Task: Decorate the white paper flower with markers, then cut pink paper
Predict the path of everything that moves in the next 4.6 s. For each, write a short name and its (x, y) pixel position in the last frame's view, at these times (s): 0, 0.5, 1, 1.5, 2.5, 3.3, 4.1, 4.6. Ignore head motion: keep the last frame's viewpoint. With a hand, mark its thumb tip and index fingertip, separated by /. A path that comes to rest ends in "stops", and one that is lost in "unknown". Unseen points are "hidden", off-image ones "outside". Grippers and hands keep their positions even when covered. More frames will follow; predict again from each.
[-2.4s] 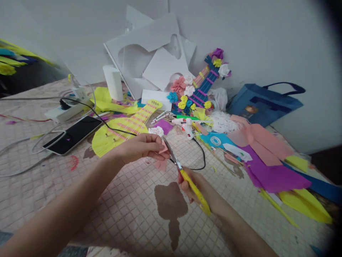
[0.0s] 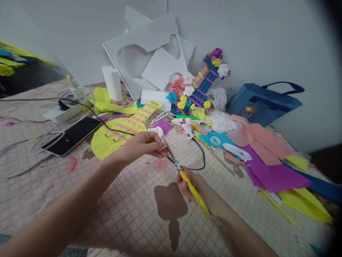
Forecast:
scissors with yellow and red handles: (182, 173) (182, 173) (196, 158) (193, 159) (195, 158) (197, 158) (201, 156) (200, 156)
small folded piece of pink paper: (164, 148) (163, 148) (174, 165) (178, 168) (179, 172) (181, 171) (182, 169) (184, 170)
left hand: (168, 145)/(161, 148) (167, 145)/(161, 148) (179, 164)/(172, 167) (183, 171)/(175, 173) (183, 170)/(178, 170) (185, 164)/(178, 167) (178, 174)/(181, 168) (185, 173)/(181, 172)
right hand: (177, 183)/(181, 185) (178, 185)/(184, 187) (181, 170)/(185, 169) (178, 171)/(185, 168) (180, 170)/(186, 167) (182, 168)/(188, 168) (186, 166)/(190, 166) (186, 166)/(190, 166)

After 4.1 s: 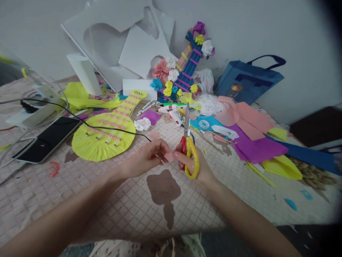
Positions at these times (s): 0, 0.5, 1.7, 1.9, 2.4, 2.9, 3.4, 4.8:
left hand: (166, 161)/(168, 156) (173, 160)/(169, 159) (172, 160)/(167, 153) (173, 162)/(168, 155) (173, 157)/(172, 162) (175, 162)/(172, 164) (176, 165)/(172, 163) (172, 153)/(171, 163)

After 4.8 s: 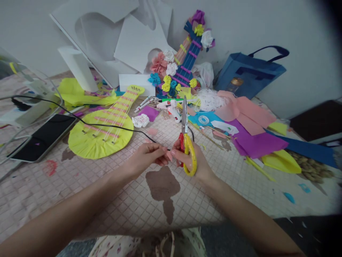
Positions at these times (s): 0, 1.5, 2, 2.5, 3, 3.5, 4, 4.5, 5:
scissors with yellow and red handles: (185, 136) (181, 140) (184, 137) (182, 137) (183, 136) (180, 141) (169, 152) stops
small folded piece of pink paper: (169, 155) (168, 154) (167, 152) (167, 154) (166, 149) (158, 140) (147, 130) stops
left hand: (171, 149)/(169, 159) (170, 146)/(166, 152) (168, 154)/(167, 150) (170, 151)/(165, 153) (166, 141)/(165, 153) (161, 139)/(157, 143) (149, 127)/(146, 134) stops
right hand: (171, 151)/(177, 148) (165, 154)/(175, 150) (170, 149)/(175, 148) (168, 152)/(173, 149) (167, 152)/(173, 149) (170, 150)/(171, 154) (161, 163)/(167, 163) stops

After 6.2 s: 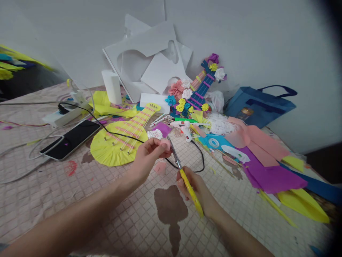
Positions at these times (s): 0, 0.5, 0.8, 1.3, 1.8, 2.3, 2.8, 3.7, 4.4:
scissors with yellow and red handles: (182, 171) (182, 171) (182, 172) (182, 172) (182, 172) (183, 173) (183, 173) (186, 169) (200, 161)
small folded piece of pink paper: (166, 144) (166, 144) (166, 144) (165, 144) (165, 145) (165, 145) (166, 145) (167, 147) (180, 168)
left hand: (168, 143)/(165, 150) (167, 142)/(163, 149) (167, 142)/(162, 148) (167, 141)/(162, 146) (167, 143)/(161, 148) (167, 143)/(160, 147) (167, 143)/(160, 147) (169, 145)/(163, 149) (185, 170)/(177, 173)
right hand: (174, 181)/(182, 182) (175, 181)/(182, 183) (176, 181)/(182, 183) (176, 182)/(182, 184) (176, 181)/(182, 185) (174, 182)/(183, 184) (175, 182)/(183, 184) (179, 177)/(181, 181) (182, 169)/(188, 169)

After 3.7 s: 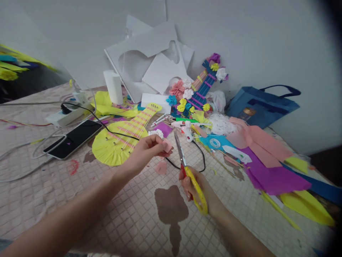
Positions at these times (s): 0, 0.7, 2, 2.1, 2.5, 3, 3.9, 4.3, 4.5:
scissors with yellow and red handles: (186, 169) (201, 162) (187, 169) (185, 168) (182, 171) (182, 170) (183, 169) (199, 160) (199, 158)
small folded piece of pink paper: (168, 147) (181, 168) (167, 146) (167, 145) (165, 145) (166, 145) (167, 146) (178, 165) (180, 167)
left hand: (169, 145)/(163, 150) (186, 170)/(177, 174) (170, 144)/(164, 148) (170, 143)/(163, 147) (170, 144)/(165, 148) (169, 144)/(164, 148) (170, 145)/(165, 149) (183, 165)/(175, 167) (180, 162)/(177, 168)
right hand: (180, 177)/(181, 181) (183, 169)/(189, 169) (182, 174)/(178, 179) (180, 175)/(178, 180) (175, 178)/(179, 182) (175, 179)/(180, 183) (175, 176)/(180, 182) (181, 169)/(186, 168) (182, 169)/(187, 168)

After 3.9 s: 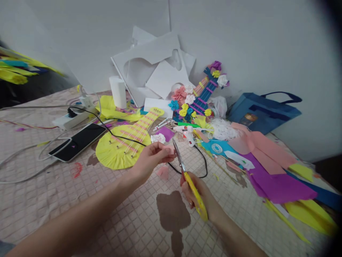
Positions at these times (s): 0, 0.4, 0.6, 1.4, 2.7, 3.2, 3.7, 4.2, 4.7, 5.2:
scissors with yellow and red handles: (185, 174) (202, 165) (201, 164) (199, 165) (185, 177) stops
small folded piece of pink paper: (170, 151) (181, 170) (182, 172) (180, 176) (169, 152) stops
left hand: (173, 150)/(167, 153) (186, 170)/(178, 172) (183, 167)/(180, 173) (187, 174)/(180, 175) (173, 150)/(168, 154) stops
right hand: (178, 181)/(183, 187) (184, 175)/(188, 173) (184, 174)/(189, 173) (185, 174)/(187, 174) (177, 186)/(182, 188) (176, 185)/(183, 187) (177, 186)/(183, 187) (176, 186)/(184, 188) (177, 186)/(181, 188) (176, 186)/(182, 188)

